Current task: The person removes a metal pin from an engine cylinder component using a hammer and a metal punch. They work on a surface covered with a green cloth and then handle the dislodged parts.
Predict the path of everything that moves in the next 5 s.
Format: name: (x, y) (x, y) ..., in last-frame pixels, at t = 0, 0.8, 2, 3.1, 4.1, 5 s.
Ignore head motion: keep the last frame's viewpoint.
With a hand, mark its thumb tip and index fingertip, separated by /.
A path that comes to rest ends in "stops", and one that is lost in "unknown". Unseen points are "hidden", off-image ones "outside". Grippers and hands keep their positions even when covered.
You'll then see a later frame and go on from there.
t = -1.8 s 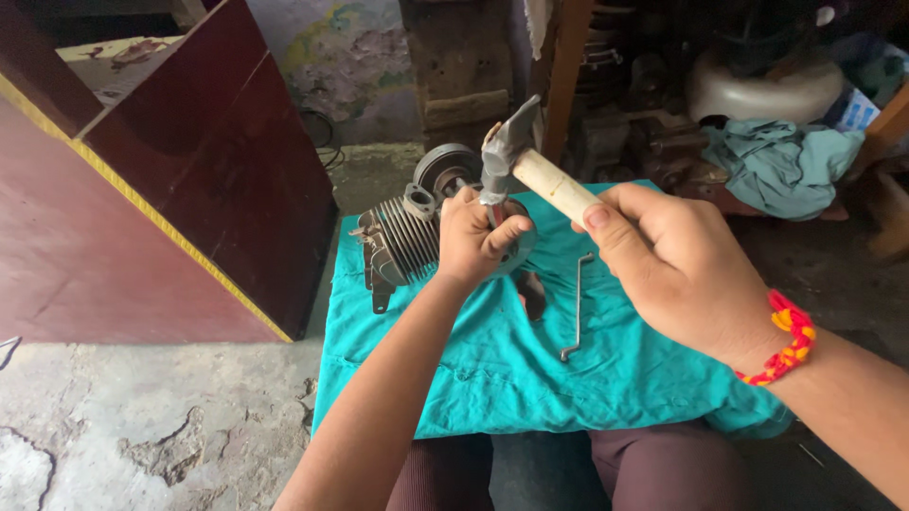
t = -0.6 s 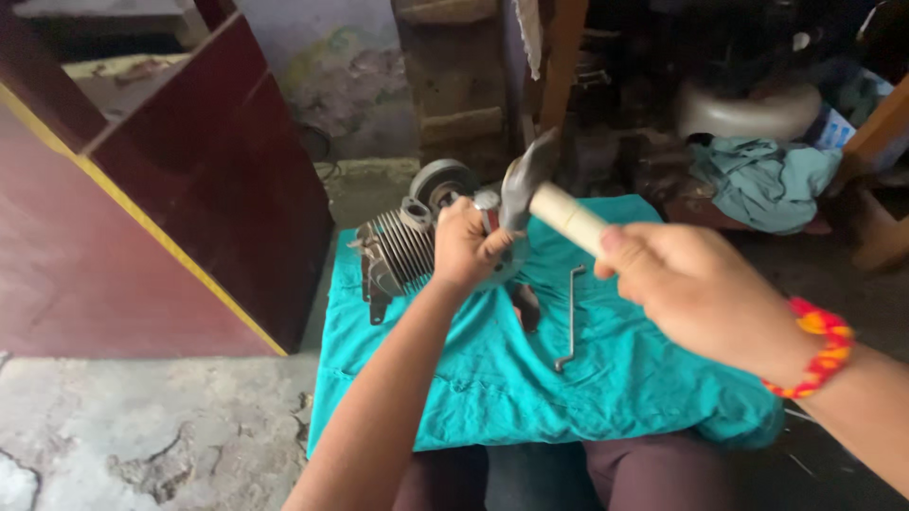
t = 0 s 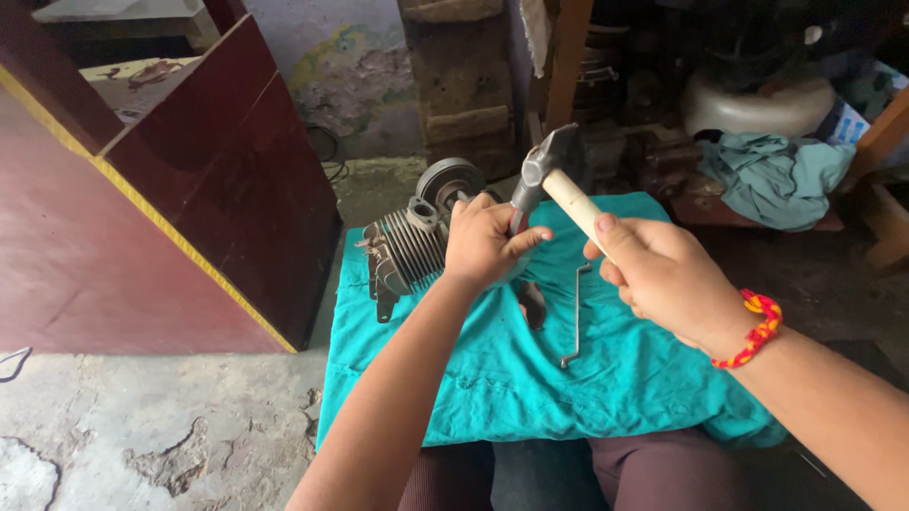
wooden-handled hammer: (571, 199) (643, 197) (628, 195) (573, 277) (650, 232) (598, 103)
red metal punch: (517, 219) (508, 204) (508, 200) (513, 219) (500, 202) (499, 218)
left hand: (550, 238)/(516, 240) (537, 215)/(524, 223) (541, 206)/(518, 232) (536, 232)/(515, 228) (536, 209)/(512, 224) (537, 225)/(517, 229)
right hand: (606, 216)/(591, 258) (691, 229)/(667, 275) (669, 221)/(639, 267) (618, 265)/(632, 301) (685, 261)/(659, 294) (624, 173)/(613, 214)

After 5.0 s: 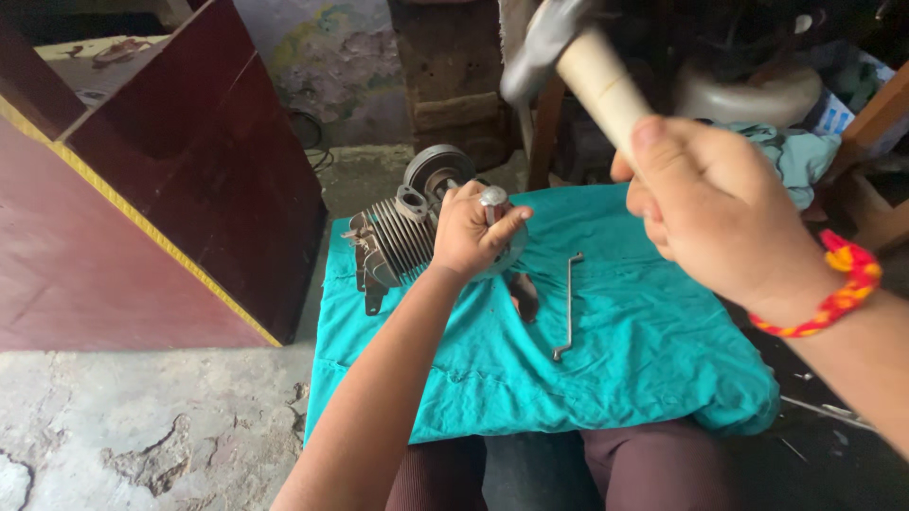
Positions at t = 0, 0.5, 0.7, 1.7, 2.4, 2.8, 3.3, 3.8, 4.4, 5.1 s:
wooden-handled hammer: (599, 85) (593, 89) (605, 174) (648, 287) (648, 287) (648, 287) (639, 280) stops
red metal punch: (493, 207) (493, 197) (473, 220) (465, 332) (465, 332) (474, 335) (536, 228) (499, 193) (528, 220) (507, 216)
left hand: (531, 215)/(510, 219) (522, 201)/(507, 205) (454, 173)/(480, 206) (504, 212)/(496, 199) (509, 215)/(495, 201) (510, 234)/(500, 195) (548, 250)/(538, 251) (518, 192)/(517, 196) (544, 246)/(532, 220) (530, 243)/(511, 221)
right hand: (625, 160)/(613, 203) (646, 145)/(624, 201) (638, 215)/(639, 243) (497, 252)/(501, 273) (490, 271)/(511, 292) (498, 342)/(502, 328) (580, 257)/(606, 209) (649, 299)/(654, 279) (655, 300)/(657, 281) (643, 300)/(653, 289)

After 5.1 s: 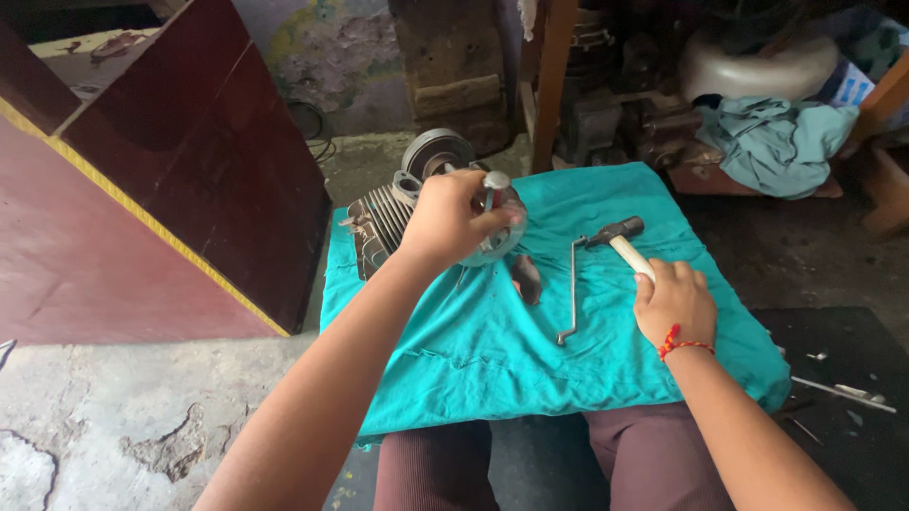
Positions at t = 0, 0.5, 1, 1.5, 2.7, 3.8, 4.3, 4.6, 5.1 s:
wooden-handled hammer: (629, 254) (630, 253) (616, 106) (547, 150) (532, 156) (550, 151) (551, 156) (564, 82) (518, 174)
red metal punch: (493, 193) (488, 187) (500, 178) (503, 189) (481, 194) (481, 189) (473, 197) (468, 193) (485, 217)
left hand: (517, 220)/(498, 198) (514, 214)/(495, 193) (519, 207)/(499, 189) (520, 212)/(497, 193) (503, 216)/(492, 196) (507, 215)/(494, 195) (497, 220)/(493, 198) (493, 224)/(487, 201) (496, 238)/(485, 217)
right hand: (640, 276)/(650, 265) (642, 274)/(655, 270) (655, 154)/(632, 196) (594, 169)/(593, 208) (577, 190)/(569, 227) (593, 188)/(597, 231) (594, 190)/(601, 234) (595, 158)/(589, 198) (553, 193)/(576, 221)

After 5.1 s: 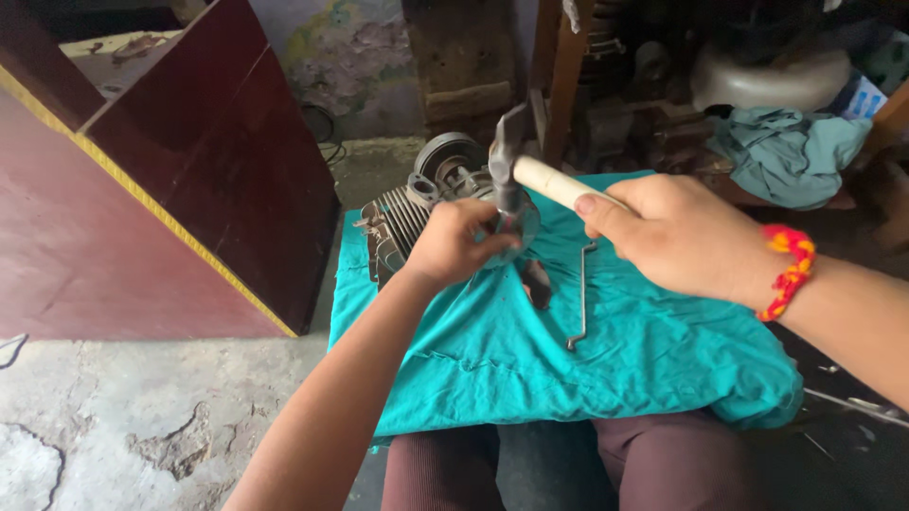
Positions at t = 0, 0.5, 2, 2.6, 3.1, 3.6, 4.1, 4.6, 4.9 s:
wooden-handled hammer: (547, 182) (557, 172) (545, 210) (618, 105) (576, 135) (551, 162) (575, 209) (612, 270) (621, 278)
red metal punch: (506, 223) (490, 200) (495, 226) (497, 194) (502, 198) (494, 204) (463, 249) (484, 171) (491, 171)
left hand: (514, 244)/(504, 224) (507, 225)/(503, 206) (514, 243)/(509, 223) (511, 216)/(504, 196) (513, 223)/(505, 202) (508, 234)/(503, 212) (485, 258)/(480, 251) (485, 179)/(471, 175) (493, 184)/(481, 178)
right hand: (580, 202)/(599, 229) (598, 209)/(598, 247) (578, 221)/(601, 249) (671, 161)/(651, 209) (632, 179)/(617, 225) (582, 207)/(594, 237) (623, 252)/(619, 283) (603, 293)/(611, 272) (496, 254)/(528, 267)

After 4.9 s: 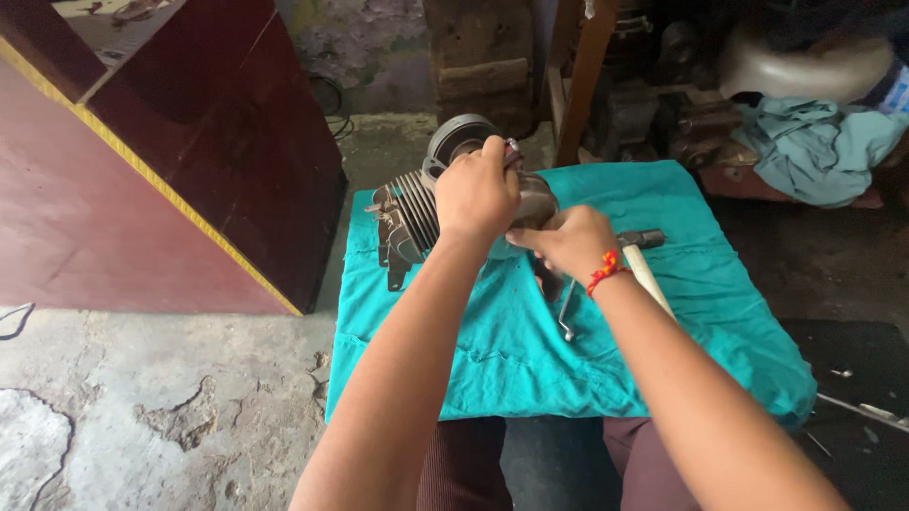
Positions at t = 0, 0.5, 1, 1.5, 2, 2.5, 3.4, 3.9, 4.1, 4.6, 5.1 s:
red metal punch: (510, 153) (510, 156) (513, 158) (488, 247) (464, 292) (483, 262) (502, 232) (516, 202) (533, 184) (531, 175) (534, 162)
finned engine cylinder assembly: (440, 202) (442, 202) (445, 202) (459, 203) stops
left hand: (511, 167)/(498, 161) (513, 170)/(499, 164) (517, 172)/(502, 167) (513, 256)/(491, 244) (485, 297)/(475, 272) (502, 267)/(498, 251) (513, 252)/(510, 224) (530, 223)/(533, 176) (546, 206)/(547, 170) (534, 156)/(549, 148) (572, 161)/(549, 169)
right hand: (512, 241)/(544, 255) (510, 252)/(548, 245) (537, 271)/(565, 253) (645, 293)/(662, 289) (647, 292)/(660, 291) (646, 293)/(661, 290) (662, 289)/(673, 288) stops

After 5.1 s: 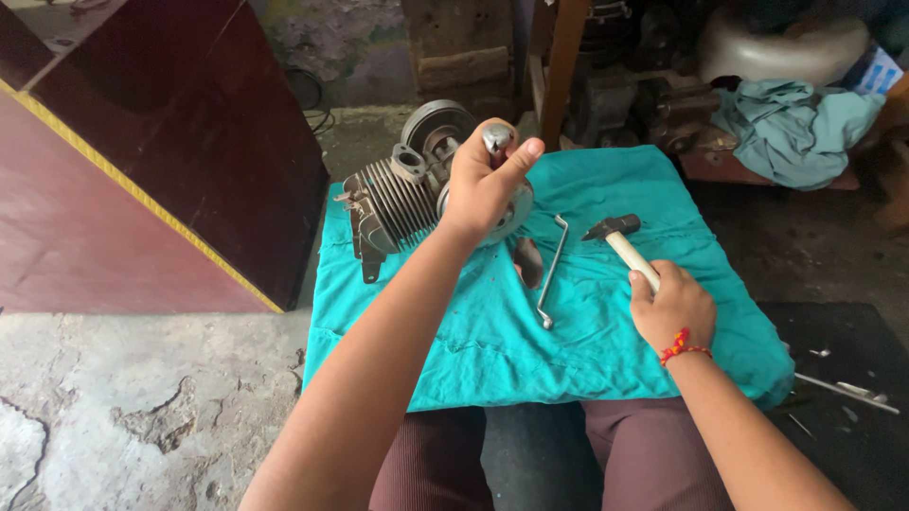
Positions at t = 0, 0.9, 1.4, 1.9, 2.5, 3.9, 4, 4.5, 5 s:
wooden-handled hammer: (626, 253) (629, 255) (628, 255) (664, 160) (613, 113) (696, 34) (669, 52) (591, 126) (601, 97)
red metal punch: (497, 146) (511, 175) (511, 150) (522, 151) (496, 150) (510, 152) (512, 153) (511, 154) (513, 170)
left hand: (536, 144)/(514, 154) (547, 207)/(521, 173) (540, 169)/(512, 168) (546, 172)/(517, 168) (525, 169)/(500, 169) (536, 172)/(510, 177) (538, 173)/(511, 175) (538, 171)/(511, 177) (539, 199)/(518, 181)
right hand: (636, 273)/(649, 271) (637, 275)/(650, 274) (637, 275)/(650, 273) (692, 192)/(661, 219) (652, 158)/(623, 197) (695, 98)/(650, 139) (662, 129)/(634, 162) (635, 147)/(624, 182) (646, 137)/(629, 183)

